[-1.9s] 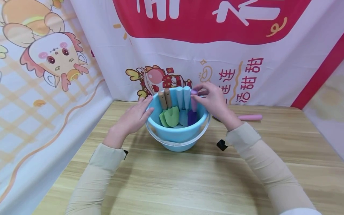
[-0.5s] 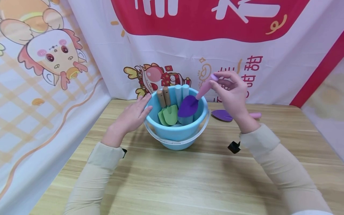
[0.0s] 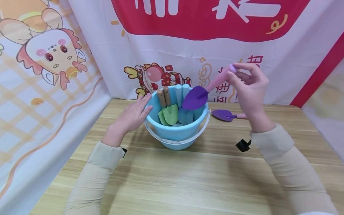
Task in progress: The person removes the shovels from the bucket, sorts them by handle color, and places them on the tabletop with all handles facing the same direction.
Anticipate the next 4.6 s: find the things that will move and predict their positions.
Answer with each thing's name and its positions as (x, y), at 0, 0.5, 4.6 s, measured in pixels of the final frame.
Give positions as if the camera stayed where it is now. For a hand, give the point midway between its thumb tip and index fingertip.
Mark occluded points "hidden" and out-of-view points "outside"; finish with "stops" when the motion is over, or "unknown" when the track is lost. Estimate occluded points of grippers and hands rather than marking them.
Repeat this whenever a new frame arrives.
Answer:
purple shovel with pink handle: (207, 90) (219, 82) (305, 118)
right hand: (227, 69) (249, 61) (336, 110)

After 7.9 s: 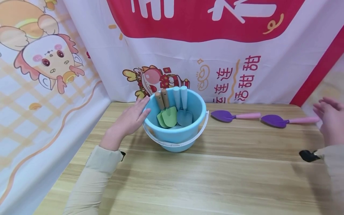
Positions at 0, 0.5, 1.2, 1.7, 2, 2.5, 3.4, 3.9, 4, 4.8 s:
right hand: (316, 99) (303, 88) (253, 84) (223, 86) (209, 87) (193, 85) (180, 88) (179, 92) stops

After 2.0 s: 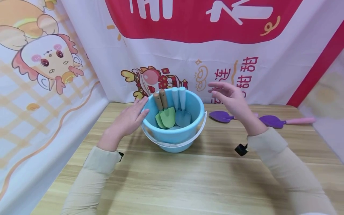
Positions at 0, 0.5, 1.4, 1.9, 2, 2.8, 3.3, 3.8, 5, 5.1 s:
light blue shovel with rounded blade: (183, 109) (183, 109) (183, 109) (184, 109) (184, 110) (182, 110) (183, 107) (186, 106) (214, 99) (216, 98)
right hand: (207, 88) (192, 85) (178, 89) (178, 93) (178, 94) (178, 95) (182, 90) (191, 88) (234, 83) (237, 83)

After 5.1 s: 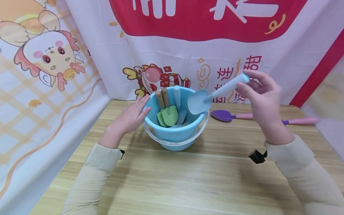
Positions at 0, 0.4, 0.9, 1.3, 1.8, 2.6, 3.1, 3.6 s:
light blue shovel with rounded blade: (216, 94) (229, 94) (243, 95) (248, 100) (246, 109) (239, 123) (236, 129) (232, 132)
right hand: (238, 78) (256, 79) (274, 81) (278, 90) (273, 105) (263, 121) (257, 123) (253, 128)

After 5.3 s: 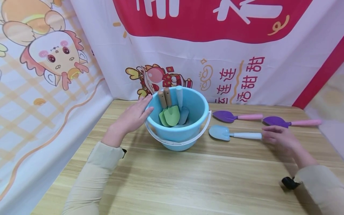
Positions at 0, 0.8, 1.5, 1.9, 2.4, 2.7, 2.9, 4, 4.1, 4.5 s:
light blue shovel with pointed blade: (181, 106) (181, 106) (181, 106) (181, 106) (181, 106) (181, 106) (181, 106) (185, 108) (185, 108) (188, 106)
right hand: (258, 131) (249, 101) (214, 93) (194, 96) (182, 91) (179, 91) (177, 92) (180, 92) (181, 92) (185, 90)

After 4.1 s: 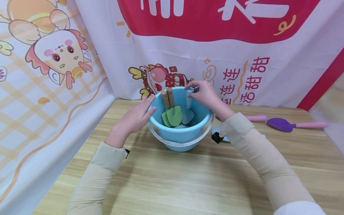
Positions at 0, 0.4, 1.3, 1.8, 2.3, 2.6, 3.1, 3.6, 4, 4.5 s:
light blue shovel with pointed blade: (188, 108) (191, 106) (195, 98) (199, 96) (211, 91) (219, 90) (234, 89) (250, 91) (263, 95) (278, 104)
right hand: (184, 92) (188, 90) (204, 80) (212, 77) (229, 73) (242, 70) (264, 70) (282, 74) (296, 80) (312, 92)

